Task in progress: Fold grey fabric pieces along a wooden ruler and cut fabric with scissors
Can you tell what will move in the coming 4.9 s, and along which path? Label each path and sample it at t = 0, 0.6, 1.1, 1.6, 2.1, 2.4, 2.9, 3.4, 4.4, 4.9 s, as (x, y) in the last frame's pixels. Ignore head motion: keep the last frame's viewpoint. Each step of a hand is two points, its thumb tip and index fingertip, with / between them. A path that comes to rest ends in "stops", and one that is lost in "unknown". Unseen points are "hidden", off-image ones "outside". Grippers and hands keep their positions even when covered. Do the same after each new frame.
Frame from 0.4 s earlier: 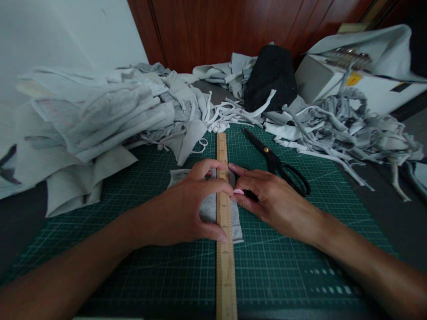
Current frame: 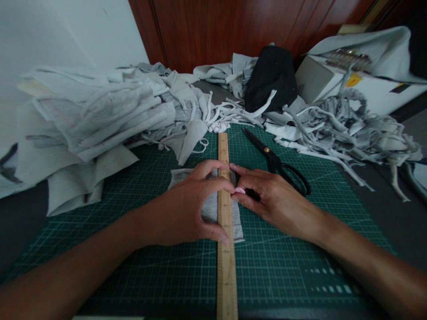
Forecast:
pink tailor's chalk: (240, 190) (239, 190) (248, 171) (239, 178) (238, 237) (237, 239) (237, 239) (237, 239) (235, 206) (231, 170)
left hand: (230, 243)/(238, 198) (233, 243)/(239, 190) (230, 251)/(234, 194) (231, 250)/(234, 194) (232, 241)/(234, 190) (228, 244)/(234, 190) (231, 243)/(234, 190) (230, 247)/(233, 191) (232, 247)/(232, 194) (233, 253)/(235, 191)
right hand: (235, 195)/(240, 204) (234, 196)/(239, 203) (244, 170)/(241, 181) (237, 177)/(246, 188) (241, 233)/(252, 249) (240, 232)/(255, 249) (239, 233)/(255, 249) (239, 233)/(254, 248) (234, 205)/(241, 210) (230, 170)/(241, 171)

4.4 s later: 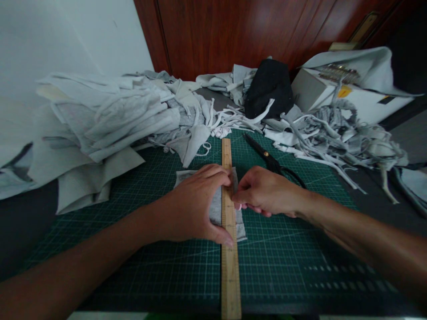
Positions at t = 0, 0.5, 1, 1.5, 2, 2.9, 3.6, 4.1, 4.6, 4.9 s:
pink tailor's chalk: (238, 205) (233, 172) (234, 161) (238, 218) (237, 221) (246, 236) (239, 239) (240, 251) (246, 163) (257, 155)
left hand: (235, 245)/(234, 195) (236, 250)/(237, 191) (236, 251)/(238, 189) (233, 255)/(235, 192) (233, 248)/(236, 193) (235, 251)/(237, 191) (235, 254)/(237, 192) (237, 254)/(237, 192) (234, 253)/(237, 190) (234, 251)/(237, 190)
right hand: (237, 205)/(243, 209) (232, 172)/(243, 173) (234, 160)/(239, 168) (242, 213)/(250, 229) (242, 217)/(246, 233) (248, 233)/(254, 250) (243, 233)/(249, 251) (244, 247)/(255, 264) (246, 159)/(253, 171) (260, 172)/(265, 179)

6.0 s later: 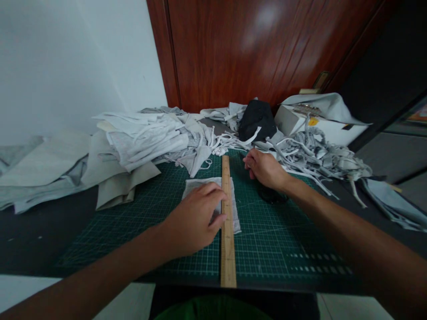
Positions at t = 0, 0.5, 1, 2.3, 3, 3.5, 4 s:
wooden ruler: (227, 210) (232, 204) (248, 184) (236, 198) (234, 202) (230, 198) (222, 197)
small grey fabric piece: (212, 204) (212, 202) (218, 215) (216, 203) stops
left hand: (222, 213)/(228, 204) (206, 229)/(206, 231) (221, 215)/(229, 225) (233, 214)/(237, 199) (224, 210)/(245, 187) (214, 213)/(240, 191) (221, 205)/(227, 198)
right hand: (246, 159)/(245, 166) (231, 215)/(241, 216) (243, 185)/(253, 193) (233, 193)/(236, 206) (236, 213)/(234, 207) (236, 223)/(233, 199) (229, 226)/(232, 195)

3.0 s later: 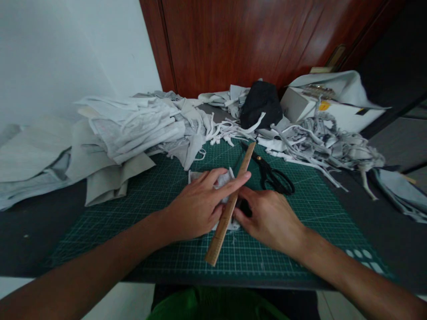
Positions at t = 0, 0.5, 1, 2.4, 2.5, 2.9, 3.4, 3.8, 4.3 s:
wooden ruler: (234, 196) (230, 191) (222, 190) (217, 187) (217, 187) (217, 187) (213, 187) stops
left hand: (224, 204)/(247, 180) (213, 207)/(241, 184) (221, 199)/(227, 192) (213, 196)/(222, 188) (213, 196)/(222, 188) (215, 195)/(224, 190) (210, 193)/(220, 187) stops
right hand: (236, 207)/(234, 200) (236, 218)/(233, 191) (229, 220)/(232, 188) (232, 224)/(234, 175) (235, 225)/(234, 175) (242, 234)/(237, 173) (235, 241)/(238, 181) (218, 212)/(238, 180) (235, 229)/(227, 172)

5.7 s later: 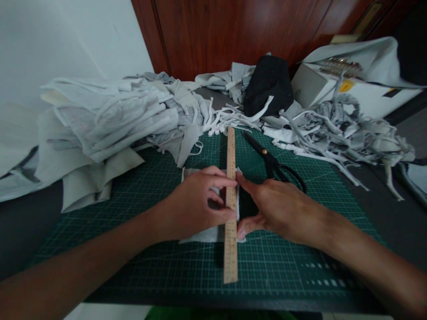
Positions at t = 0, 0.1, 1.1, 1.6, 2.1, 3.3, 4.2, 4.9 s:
pink tailor's chalk: hidden hidden hidden hidden hidden hidden (234, 182) (232, 196)
left hand: (237, 215)/(245, 192) (233, 217)/(241, 189) (227, 221)/(233, 193) (230, 233)/(231, 200) (233, 235)/(233, 202) (230, 237)/(236, 196) (233, 240)/(235, 199) (233, 251)/(234, 202)
right hand: (234, 234)/(237, 174) (234, 235)/(237, 173) (235, 235)/(237, 175) (235, 235)/(237, 175) (237, 235)/(238, 175) (240, 202)/(235, 184) (226, 173)/(233, 172) (233, 201)/(230, 203)

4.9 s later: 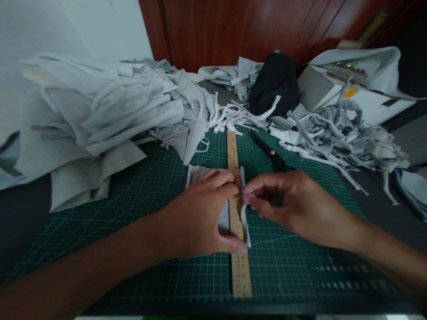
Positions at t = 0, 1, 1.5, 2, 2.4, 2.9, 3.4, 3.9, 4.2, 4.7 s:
pink tailor's chalk: (246, 196) (245, 228) hidden hidden hidden (242, 220) (246, 210) (246, 215) (246, 216) (244, 193)
right hand: (247, 202)/(243, 205) (248, 227)/(251, 236) (254, 243)/(252, 246) (251, 229)/(249, 228) (249, 215)/(246, 212) (249, 219)/(242, 226) (244, 203)/(248, 202) (243, 209)/(252, 212) (245, 210)/(251, 212) (246, 188)/(245, 188)

